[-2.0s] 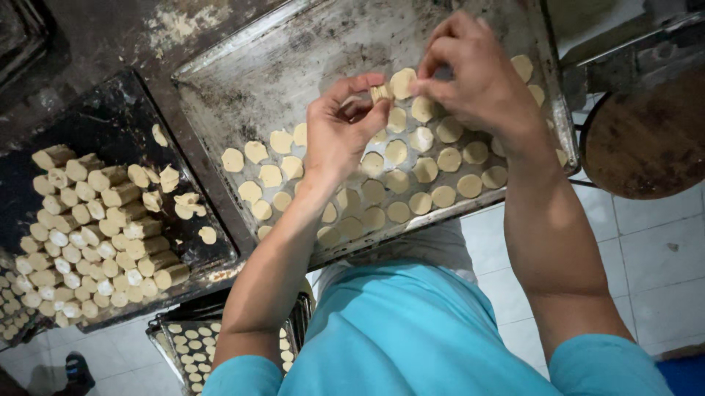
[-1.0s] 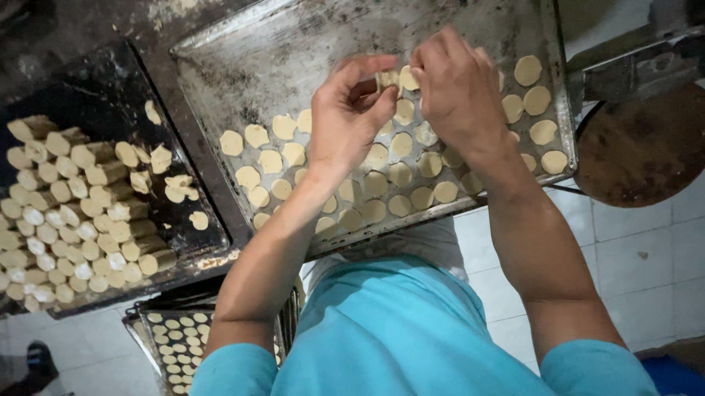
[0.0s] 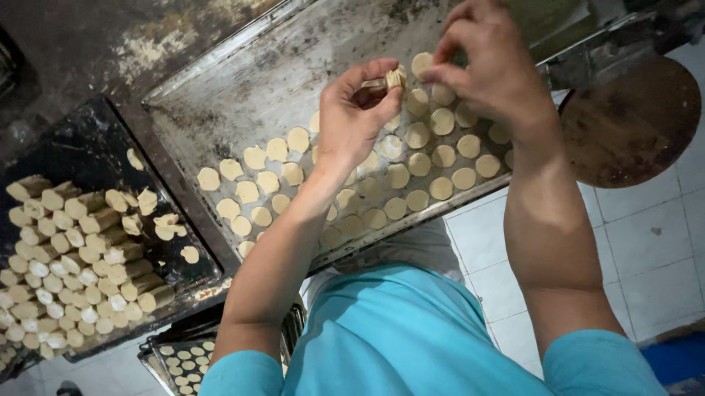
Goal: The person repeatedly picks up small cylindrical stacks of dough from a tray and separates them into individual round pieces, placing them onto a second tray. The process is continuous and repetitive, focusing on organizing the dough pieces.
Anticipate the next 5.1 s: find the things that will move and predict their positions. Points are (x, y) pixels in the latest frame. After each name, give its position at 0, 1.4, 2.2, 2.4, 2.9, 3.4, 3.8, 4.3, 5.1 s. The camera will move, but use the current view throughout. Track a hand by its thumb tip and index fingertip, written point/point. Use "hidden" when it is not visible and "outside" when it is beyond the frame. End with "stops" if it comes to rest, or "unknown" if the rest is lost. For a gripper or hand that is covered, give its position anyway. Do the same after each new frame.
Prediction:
sliced dough stack: (394, 79) (443, 46) (413, 27) (400, 38) (377, 54) (353, 57) hidden hidden hidden
sliced dough stack: (28, 187) (28, 187) (28, 187) (28, 187) (28, 187) (28, 187) (28, 187) (103, 165) (272, 115)
left hand: (401, 91)/(397, 64) (445, 56)/(432, 52) (415, 44)/(412, 48) (402, 52)/(398, 56) (378, 65)/(377, 71) (356, 72)/(355, 65) (309, 94)/(304, 67) (51, 150)/(36, 138) (302, 120)/(292, 90)
right hand: (420, 74)/(435, 59) (469, 44)/(477, 37) (429, 26)/(436, 11) (421, 28)/(436, 15) (395, 50)/(406, 39) (383, 54)/(393, 44) (394, 47)/(399, 32) (368, 57)/(373, 35) (318, 95)/(327, 86)

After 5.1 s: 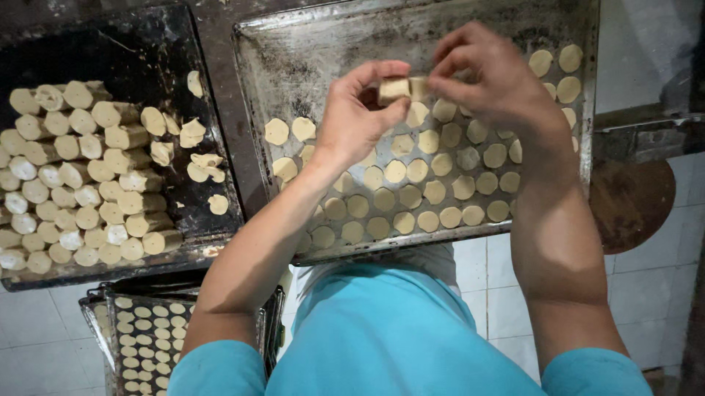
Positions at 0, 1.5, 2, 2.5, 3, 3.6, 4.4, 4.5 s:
sliced dough stack: (394, 90) (304, 114) (268, 122) (241, 127) (217, 116) (223, 82) (267, 84) (280, 79)
left hand: (408, 105)/(408, 73) (325, 117)/(322, 92) (292, 124)/(286, 100) (265, 131)/(258, 106) (243, 120)/(234, 95) (239, 91)/(238, 84) (285, 89)/(282, 65) (298, 87)/(294, 63)
right hand: (431, 87)/(439, 82) (338, 114)/(340, 94) (307, 115)/(310, 97) (278, 122)/(283, 107) (253, 112)/(262, 98) (250, 82)/(261, 76) (296, 81)/(304, 74) (307, 82)/(314, 75)

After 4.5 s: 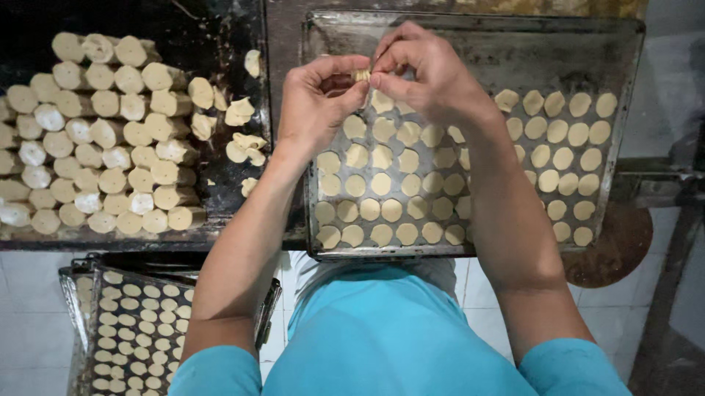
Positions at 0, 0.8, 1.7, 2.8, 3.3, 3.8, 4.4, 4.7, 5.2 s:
sliced dough stack: (361, 76) (404, 70) (450, 74) hidden hidden hidden hidden hidden hidden
sliced dough stack: (134, 51) (134, 51) (134, 51) hidden hidden (141, 53) (222, 25) (458, 58) (525, 72)
left hand: (368, 87)/(368, 63) (404, 84)/(401, 53) (448, 85)/(440, 86) (437, 97)/(439, 70) (218, 130)/(208, 113) (185, 81)/(152, 46) (242, 39)/outside (466, 82)/(473, 35) (546, 87)/(554, 62)
right hand: (378, 84)/(385, 79) (415, 76)/(423, 70) (464, 76)/(475, 71) outside outside unknown

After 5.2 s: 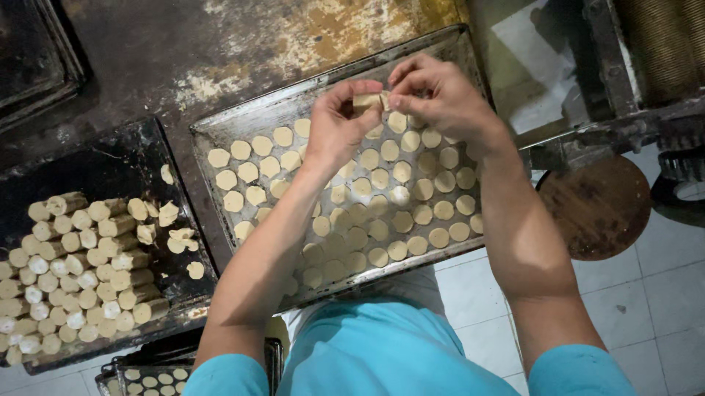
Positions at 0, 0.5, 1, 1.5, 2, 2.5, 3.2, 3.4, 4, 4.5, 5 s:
sliced dough stack: (369, 102) (396, 96) (421, 88) (408, 69) (324, 94) (174, 162) (187, 155) (195, 150) (218, 141) (253, 126) (277, 114)
left hand: (381, 110)/(379, 89) (406, 103)/(405, 81) (431, 92)/(431, 74) (418, 73)/(420, 56) (337, 102)/(334, 79) (188, 161)/(179, 146) (196, 158)/(189, 140) (205, 155)/(198, 137) (225, 142)/(221, 124) (260, 132)/(253, 112) (282, 119)/(277, 98)
right hand: (397, 104)/(399, 102) (415, 98)/(419, 91) (442, 88)/(445, 84) (429, 70)/(432, 69) (351, 83)/(357, 82) (209, 137)/(215, 132) (209, 147)/(211, 137) (217, 142)/(225, 137) (246, 126)/(253, 124) (276, 116)/(287, 109) (294, 108)/(305, 93)

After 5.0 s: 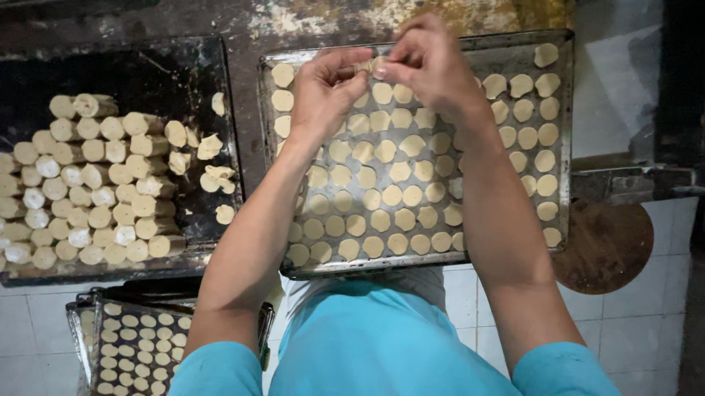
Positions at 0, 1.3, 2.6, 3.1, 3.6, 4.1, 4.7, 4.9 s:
silver baking tray: (421, 156) (421, 156) (421, 156) (485, 192) (320, 194) outside (162, 395) (162, 395)
sliced dough stack: (366, 68) (445, 59) (502, 41) hidden hidden hidden hidden hidden
left hand: (368, 76)/(369, 51) (445, 71)/(435, 70) (502, 48)/(495, 50) (331, 200)/(328, 199) (154, 327)/(147, 319) outside (223, 302)/(211, 296) (277, 286)/(274, 265)
right hand: (383, 67)/(398, 54) (463, 58)/(475, 55) (543, 53)/(555, 40) (610, 203)/(627, 197) (477, 213)/(485, 184) (173, 357)/(151, 333) (303, 330)/(290, 299) (317, 298)/(310, 272)

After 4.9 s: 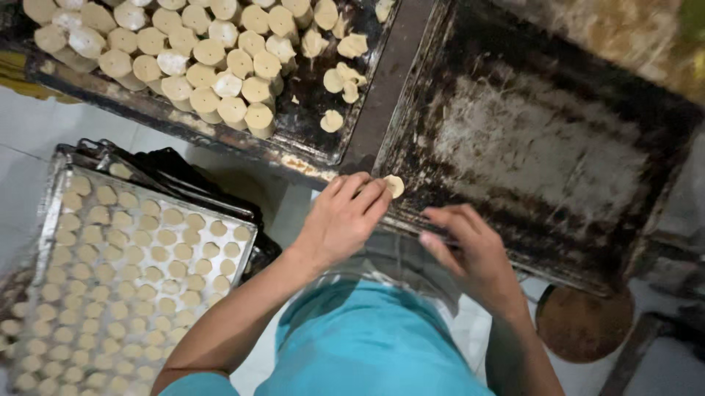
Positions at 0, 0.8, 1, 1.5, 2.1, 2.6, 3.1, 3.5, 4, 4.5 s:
sliced dough stack: hidden (58, 76) (277, 142) (395, 206) (402, 204) (428, 210) (456, 218) (473, 222) (491, 231) (527, 241)
left hand: (377, 210)/(389, 185) (96, 80)/(57, 57) (287, 155)/(269, 124) (402, 221)/(407, 195) (408, 218)/(416, 192) (434, 224)/(441, 201) (459, 234)/(470, 211) (474, 238)/(487, 216) (491, 245)/(504, 225) (525, 255)/(540, 237)
right hand: (420, 238)/(423, 208) (399, 199)/(406, 181) (397, 200)/(407, 180) (413, 221)/(415, 211) (424, 224)/(435, 207) (452, 225)/(464, 215) (476, 232)/(487, 224) (499, 229)/(511, 224) (515, 239)/(527, 236) (544, 258)/(550, 251)

